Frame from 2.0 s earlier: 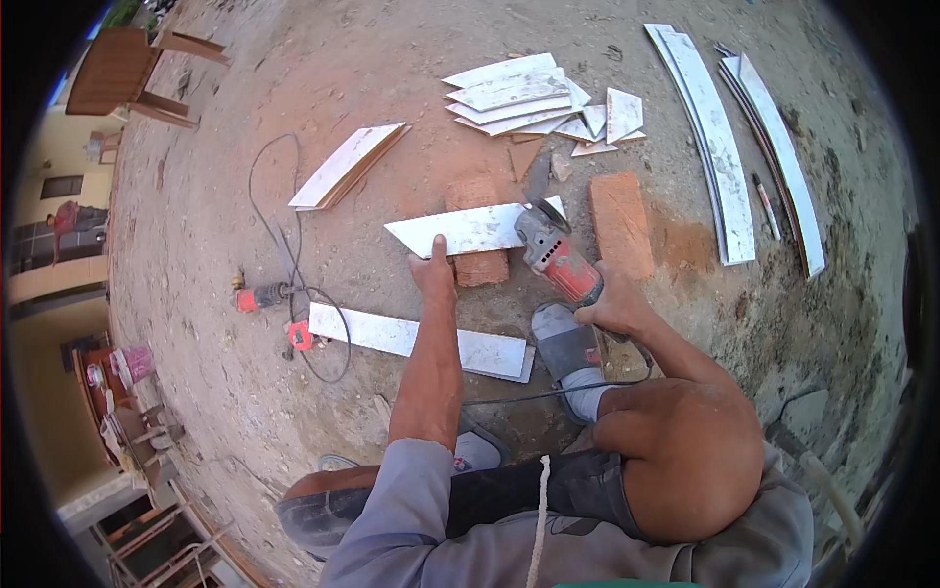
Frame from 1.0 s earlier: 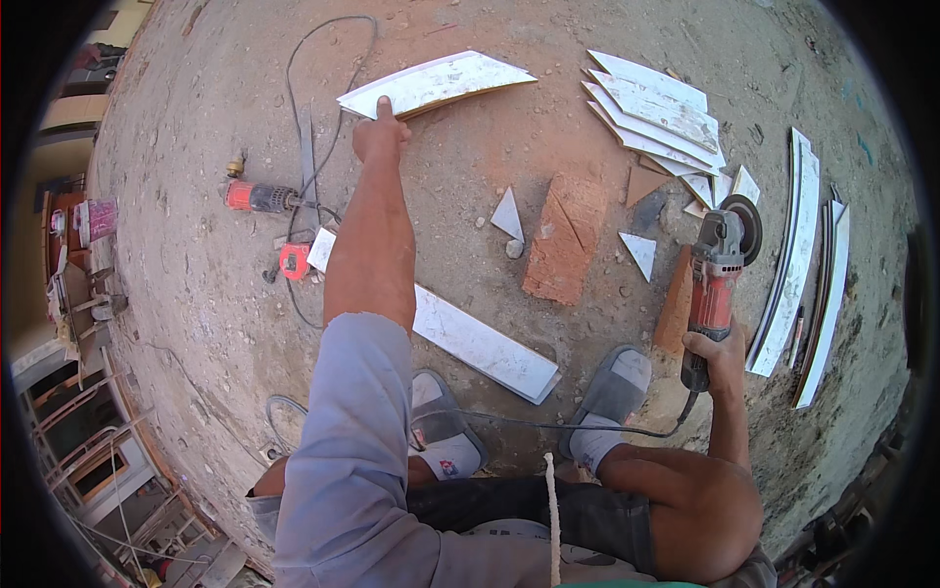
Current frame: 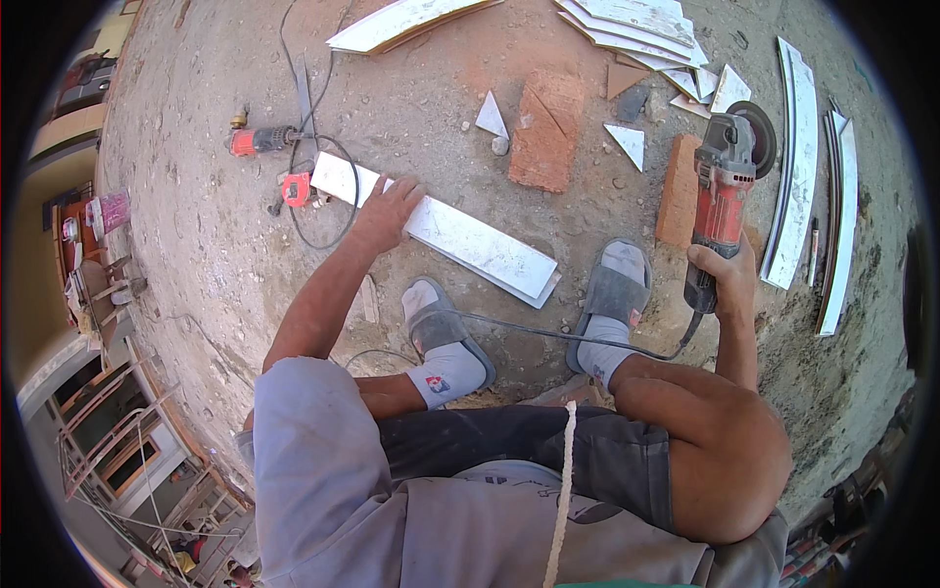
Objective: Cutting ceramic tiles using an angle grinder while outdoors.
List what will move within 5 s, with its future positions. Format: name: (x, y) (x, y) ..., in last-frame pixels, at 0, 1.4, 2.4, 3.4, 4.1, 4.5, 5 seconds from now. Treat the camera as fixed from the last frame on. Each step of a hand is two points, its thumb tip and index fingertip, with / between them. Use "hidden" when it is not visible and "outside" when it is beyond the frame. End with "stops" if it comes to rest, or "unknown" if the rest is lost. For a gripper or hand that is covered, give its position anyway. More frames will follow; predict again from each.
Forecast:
red angle grinder: (723, 194) (718, 185) (607, 139) stops
long white tile strip: (433, 222) (607, 135) (623, 143) stops
left hand: (403, 231)/(423, 185) (572, 156)/(594, 108) (530, 119)/(504, 116) (524, 117)/(510, 108) stops
right hand: (696, 248)/(706, 225) (692, 242)/(709, 219) (611, 211)/(636, 186) stops

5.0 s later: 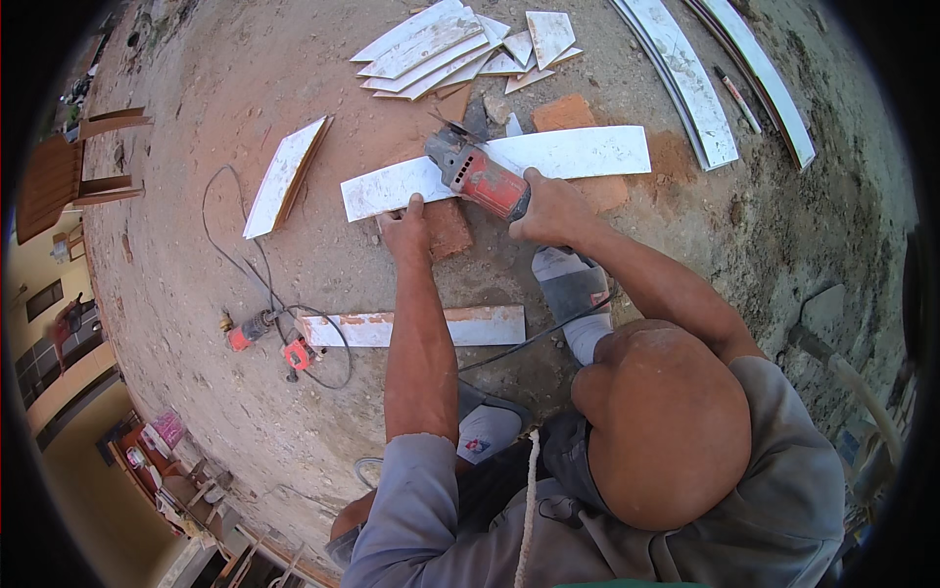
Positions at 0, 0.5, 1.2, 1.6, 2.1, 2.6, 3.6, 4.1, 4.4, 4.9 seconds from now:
red angle grinder: (477, 173) (479, 175) (479, 178) (481, 179) (482, 179) (484, 181) stops
left hand: (413, 195)/(398, 195) (414, 196)/(396, 197) (410, 199)/(360, 213) (428, 192)/(380, 189) (439, 189)/(377, 188) (444, 192)/(379, 194) stops
right hand: (523, 228)/(534, 187) (524, 230)/(536, 188) (526, 231)/(538, 191) (527, 232)/(539, 193) (528, 233)/(539, 194) (531, 236)/(543, 198) stops

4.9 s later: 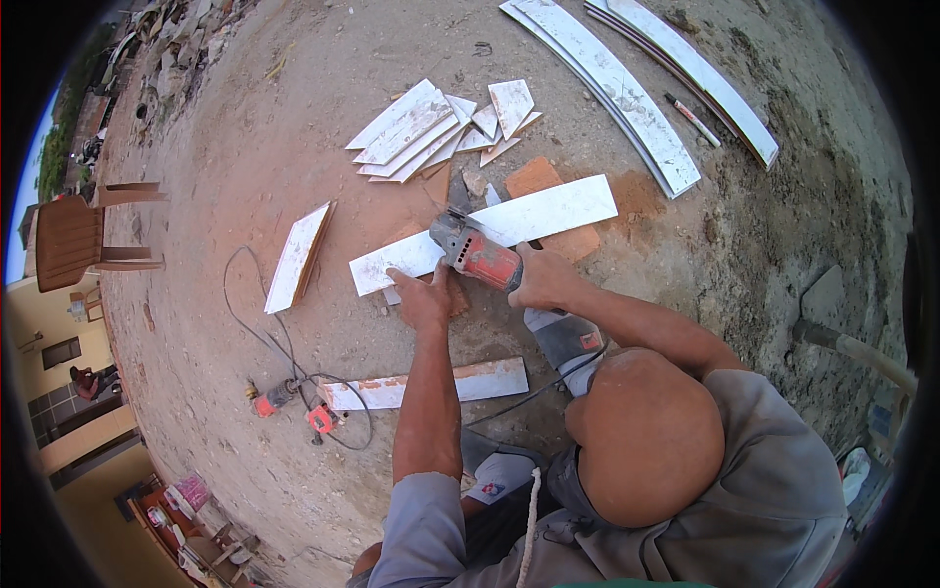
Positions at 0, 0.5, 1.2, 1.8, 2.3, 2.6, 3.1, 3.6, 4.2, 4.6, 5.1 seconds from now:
red angle grinder: (476, 253) (482, 257) (487, 259) (487, 259) (491, 262) (489, 260) (496, 264) (498, 265) (504, 268) (506, 268) (513, 273)
right hand: (519, 299)/(528, 260) (524, 303)/(533, 266) (529, 305)/(538, 269) (527, 306)/(537, 268) (531, 309)/(542, 272) (531, 305)/(540, 270) (536, 312)/(547, 274) (538, 311)/(548, 275) (544, 314)/(556, 278) (544, 314)/(556, 278) (552, 319)/(563, 281)

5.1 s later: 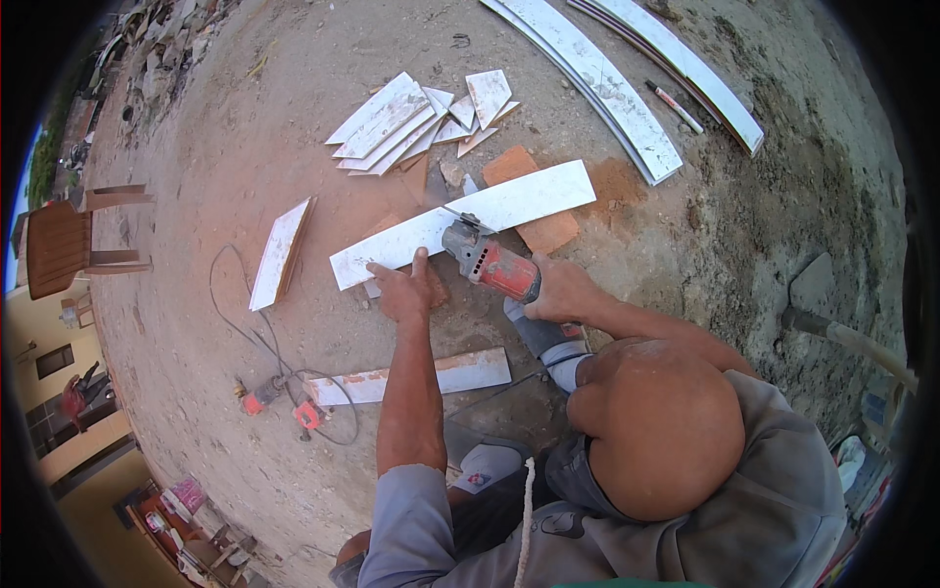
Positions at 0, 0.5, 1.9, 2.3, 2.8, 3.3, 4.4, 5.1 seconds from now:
red angle grinder: (492, 263) (491, 264) (494, 265) (483, 257) (493, 263) (494, 264) (507, 270) (511, 273)
right hand: (532, 308)/(543, 270) (530, 308)/(539, 271) (536, 310)/(543, 273) (524, 303)/(535, 265) (536, 309)/(543, 271) (536, 310)/(542, 270) (549, 318)/(554, 280) (552, 320)/(558, 280)

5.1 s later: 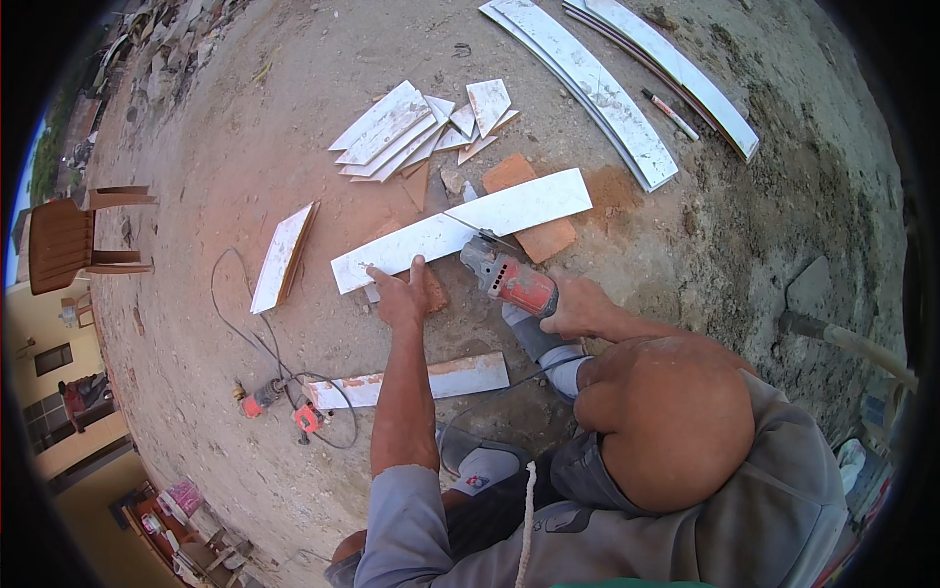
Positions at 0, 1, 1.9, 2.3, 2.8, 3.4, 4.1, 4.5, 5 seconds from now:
red angle grinder: (510, 278) (493, 267) (568, 165) (574, 144) (590, 116) (560, 115) (510, 151) (518, 148) (518, 150)
long white tile strip: (458, 226) (404, 249) (400, 251) (400, 251) (400, 251) (400, 251) (400, 251) (398, 252) (391, 284)
white pointed tile offcut: hidden (529, 203) (519, 206) (531, 203) (433, 160) (396, 126) (386, 120) stops
left hand: (421, 260)/(364, 271) (420, 260)/(362, 271) (512, 247)/(473, 199) (528, 234)/(511, 183) (441, 194)/(412, 155) (402, 158)/(374, 126) (449, 257)/(465, 265) (439, 246)/(448, 240) (413, 306)/(432, 300)
right hand: (550, 324)/(555, 286) (535, 312)/(541, 275) (569, 232)/(583, 200) (572, 201)/(578, 169) (579, 178)/(588, 150) (555, 174)/(565, 143) (515, 213)/(520, 185) stops

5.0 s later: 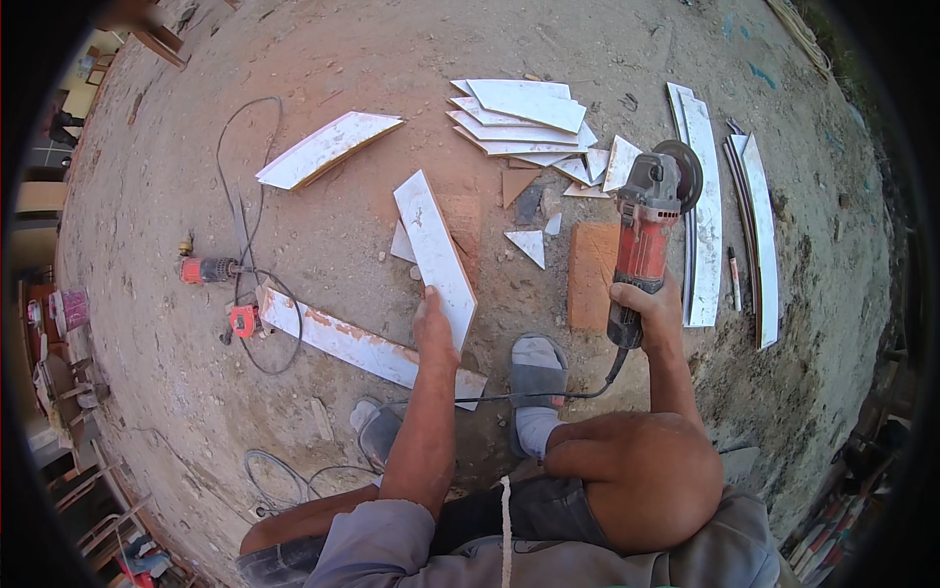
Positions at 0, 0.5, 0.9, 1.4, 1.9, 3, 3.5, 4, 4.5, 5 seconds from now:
red angle grinder: (646, 238) (645, 234) (647, 238) (636, 237) (625, 238) (496, 258) stops
long white tile strip: (435, 256) (483, 237) (526, 262) (513, 254) (475, 245) (449, 244) stops
left hand: (433, 286)/(448, 288) (443, 252)/(427, 260) (501, 248)/(475, 242) (519, 291)/(514, 232) (485, 275)/(489, 219) (401, 238)/(396, 233) stops
right hand: (615, 290)/(626, 265) (614, 290)/(627, 265) (612, 290)/(630, 263) (607, 292)/(622, 263) (600, 294)/(613, 267) (520, 320)/(538, 284) (519, 308)/(534, 273) stops

